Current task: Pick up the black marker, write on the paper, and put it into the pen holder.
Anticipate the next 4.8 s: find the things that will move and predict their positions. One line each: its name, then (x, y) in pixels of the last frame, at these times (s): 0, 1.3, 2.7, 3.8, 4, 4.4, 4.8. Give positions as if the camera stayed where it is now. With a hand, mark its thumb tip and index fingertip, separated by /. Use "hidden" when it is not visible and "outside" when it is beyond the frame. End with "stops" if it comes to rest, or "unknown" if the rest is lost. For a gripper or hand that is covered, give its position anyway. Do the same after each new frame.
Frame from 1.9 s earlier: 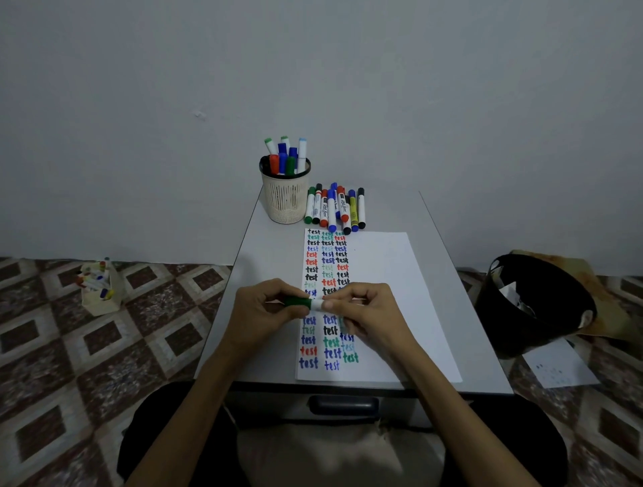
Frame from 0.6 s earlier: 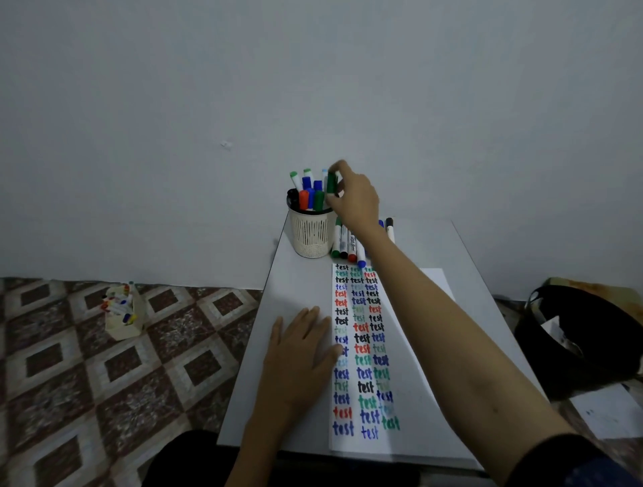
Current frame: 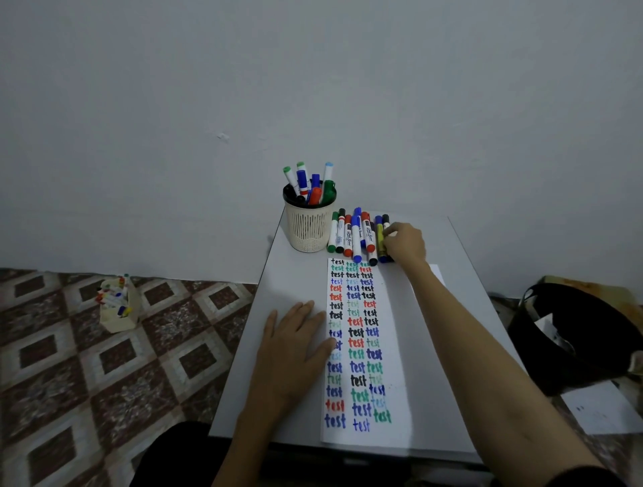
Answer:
slim black-capped white marker: (388, 236) (364, 321) (446, 395) (445, 403) (445, 397) (446, 397) (452, 403)
left hand: (332, 337)/(323, 304) (337, 341)/(339, 343) stops
right hand: (393, 240)/(384, 236) (337, 326)/(345, 319) (379, 397)/(409, 409) (383, 403)/(410, 415) (384, 404)/(411, 415) (384, 405)/(414, 417) (391, 406)/(413, 415)

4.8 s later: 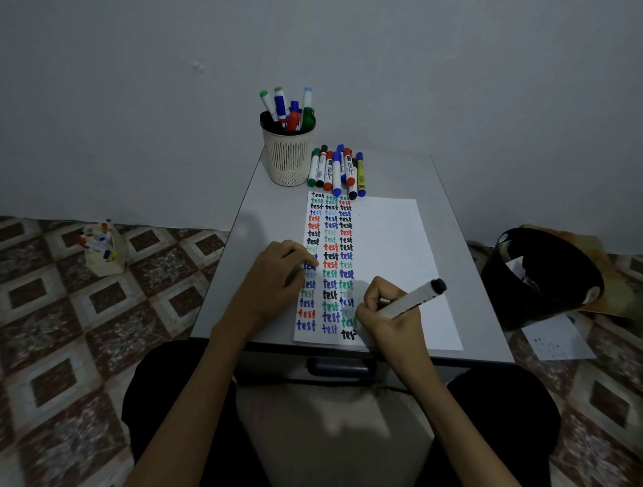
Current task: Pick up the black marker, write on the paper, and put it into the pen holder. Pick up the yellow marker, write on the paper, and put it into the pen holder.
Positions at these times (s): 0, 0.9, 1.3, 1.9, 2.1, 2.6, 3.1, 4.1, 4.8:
slim black-capped white marker: (409, 301) (383, 273) (352, 270) (339, 271) (332, 275) (325, 270) (326, 169) (300, 114) (300, 114)
yellow marker with blue cap: (362, 174) (362, 174) (362, 174) (362, 174) (362, 174) (362, 174) (363, 175) (364, 178) (385, 157)
white paper with colorful writing: (371, 266) (371, 266) (371, 266) (371, 266) (371, 266) (371, 266) (371, 266) (361, 267) (371, 285)
left hand: (301, 266)/(312, 263) (312, 269)/(313, 255) (312, 275)/(314, 257) (306, 271)/(308, 258) (306, 273)/(308, 259) (310, 270)/(307, 256) (304, 256)/(289, 217) (318, 262)/(318, 232) (325, 287)/(321, 253)
right hand: (357, 310)/(375, 316) (370, 270)/(374, 267) (347, 270)/(354, 267) (343, 273)/(344, 267) (338, 275)/(335, 267) (334, 268)/(330, 268) (326, 171)/(324, 166) (363, 165)/(358, 158) (398, 165)/(396, 158)

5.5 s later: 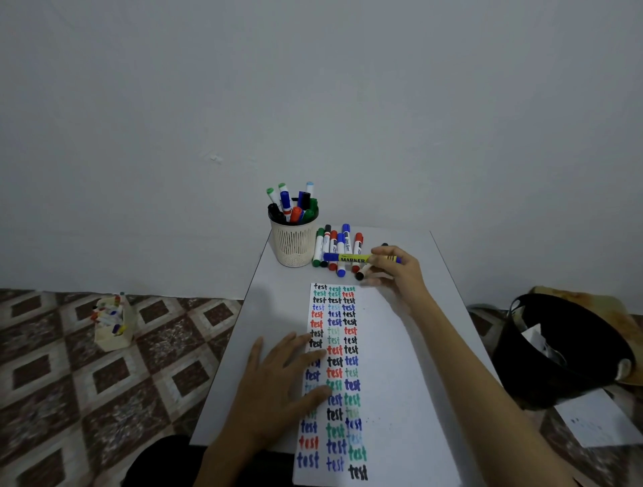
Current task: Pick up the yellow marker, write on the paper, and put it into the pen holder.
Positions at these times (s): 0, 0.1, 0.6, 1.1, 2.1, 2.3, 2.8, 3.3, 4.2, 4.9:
yellow marker with blue cap: (363, 259) (368, 261) (370, 315) (368, 312) (388, 261) (387, 263) (385, 264) (388, 262) (391, 261) (411, 263)
left hand: (332, 386)/(325, 341) (330, 373)/(317, 324) (354, 336)/(353, 346) (358, 329)/(363, 341) (337, 322)/(336, 313) (337, 321)/(336, 312) (338, 320)/(335, 311) (337, 320)/(335, 311) (338, 319)/(335, 311) (335, 315)/(336, 299)
right hand: (369, 262)/(369, 256) (378, 260)/(374, 256) (352, 323)/(356, 317) (359, 312)/(359, 308) (359, 273)/(370, 271) (357, 273)/(369, 272) (358, 275)/(367, 273) (360, 275)/(369, 271) (364, 276)/(372, 270) (375, 251)/(391, 258)

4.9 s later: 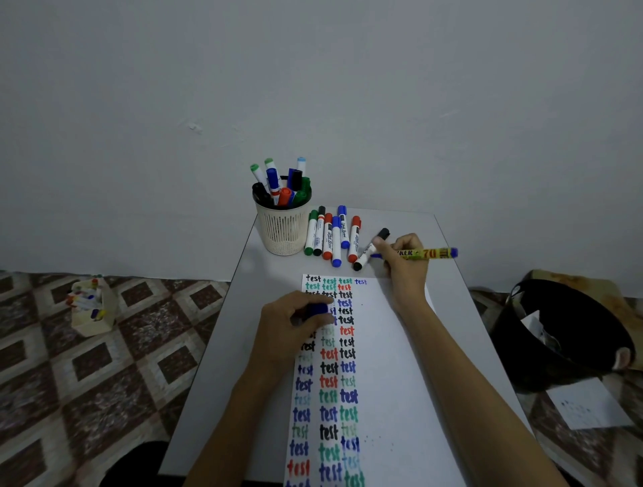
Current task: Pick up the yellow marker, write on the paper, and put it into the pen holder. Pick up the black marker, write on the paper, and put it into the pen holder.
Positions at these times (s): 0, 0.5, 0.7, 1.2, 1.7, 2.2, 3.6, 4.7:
yellow marker with blue cap: (416, 254) (380, 279) (368, 287) (364, 297) (347, 295) (344, 304) (305, 189) (305, 189)
black-capped white marker: (371, 249) (371, 249) (371, 249) (371, 249) (371, 249) (371, 249) (371, 249) (339, 282)
left hand: (329, 315)/(331, 298) (325, 317)/(323, 298) (325, 318)/(324, 297) (328, 318)/(328, 298) (314, 306)/(312, 294) (313, 308)/(312, 295) (319, 302)/(312, 276) (326, 305)/(329, 300)
right hand: (375, 240)/(394, 249) (363, 258)/(376, 276) (353, 267)/(367, 281) (349, 277)/(361, 292) (354, 295)/(360, 286) (350, 302)/(355, 301) (366, 216)/(347, 201) (314, 289)/(327, 285)

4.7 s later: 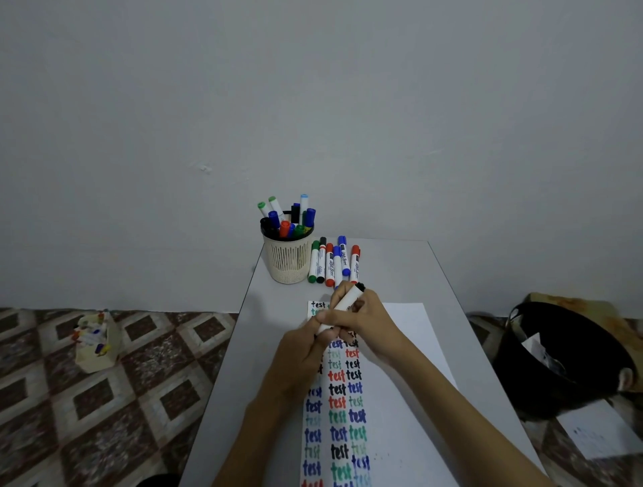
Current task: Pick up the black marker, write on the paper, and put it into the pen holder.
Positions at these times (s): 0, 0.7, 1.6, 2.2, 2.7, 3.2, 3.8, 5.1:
black-capped white marker: (343, 305) (343, 304) (390, 288) (388, 287) (389, 287) (394, 286) (392, 286) (355, 314)
left hand: (331, 326)/(333, 323) (332, 326)/(332, 329) (320, 329)/(314, 319) (323, 331)/(320, 320) (323, 331)/(321, 320) (323, 332)/(322, 321) (324, 332)/(322, 320) (327, 332)/(328, 318)
right hand: (320, 313)/(332, 309) (322, 311)/(332, 305) (362, 297)/(372, 294) (361, 297)/(371, 294) (362, 297)/(374, 294) (367, 298)/(377, 294) (370, 297)/(379, 294) (347, 295)/(358, 307)

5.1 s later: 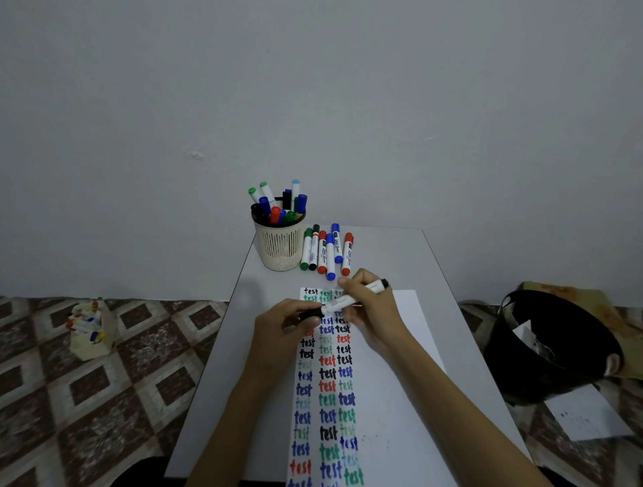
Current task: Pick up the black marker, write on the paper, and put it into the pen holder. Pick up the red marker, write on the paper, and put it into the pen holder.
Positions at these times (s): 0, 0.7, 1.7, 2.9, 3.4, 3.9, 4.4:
black-capped white marker: (345, 300) (324, 315) (296, 169) (288, 203) stops
red-capped white marker: (348, 254) (348, 254) (348, 254) (372, 224) (323, 286) (320, 284) (377, 272)
left hand: (317, 318)/(319, 304) (308, 317)/(308, 308) (310, 317)/(310, 304) (312, 311)/(304, 291) (311, 306)/(319, 306) (308, 304)/(317, 312) (302, 302)/(306, 293)
right hand: (338, 281)/(348, 293) (326, 313)/(325, 315) (296, 169)/(308, 131) (383, 226)/(382, 226) (304, 287)/(308, 299) (306, 286)/(311, 303) (353, 267)/(361, 268)

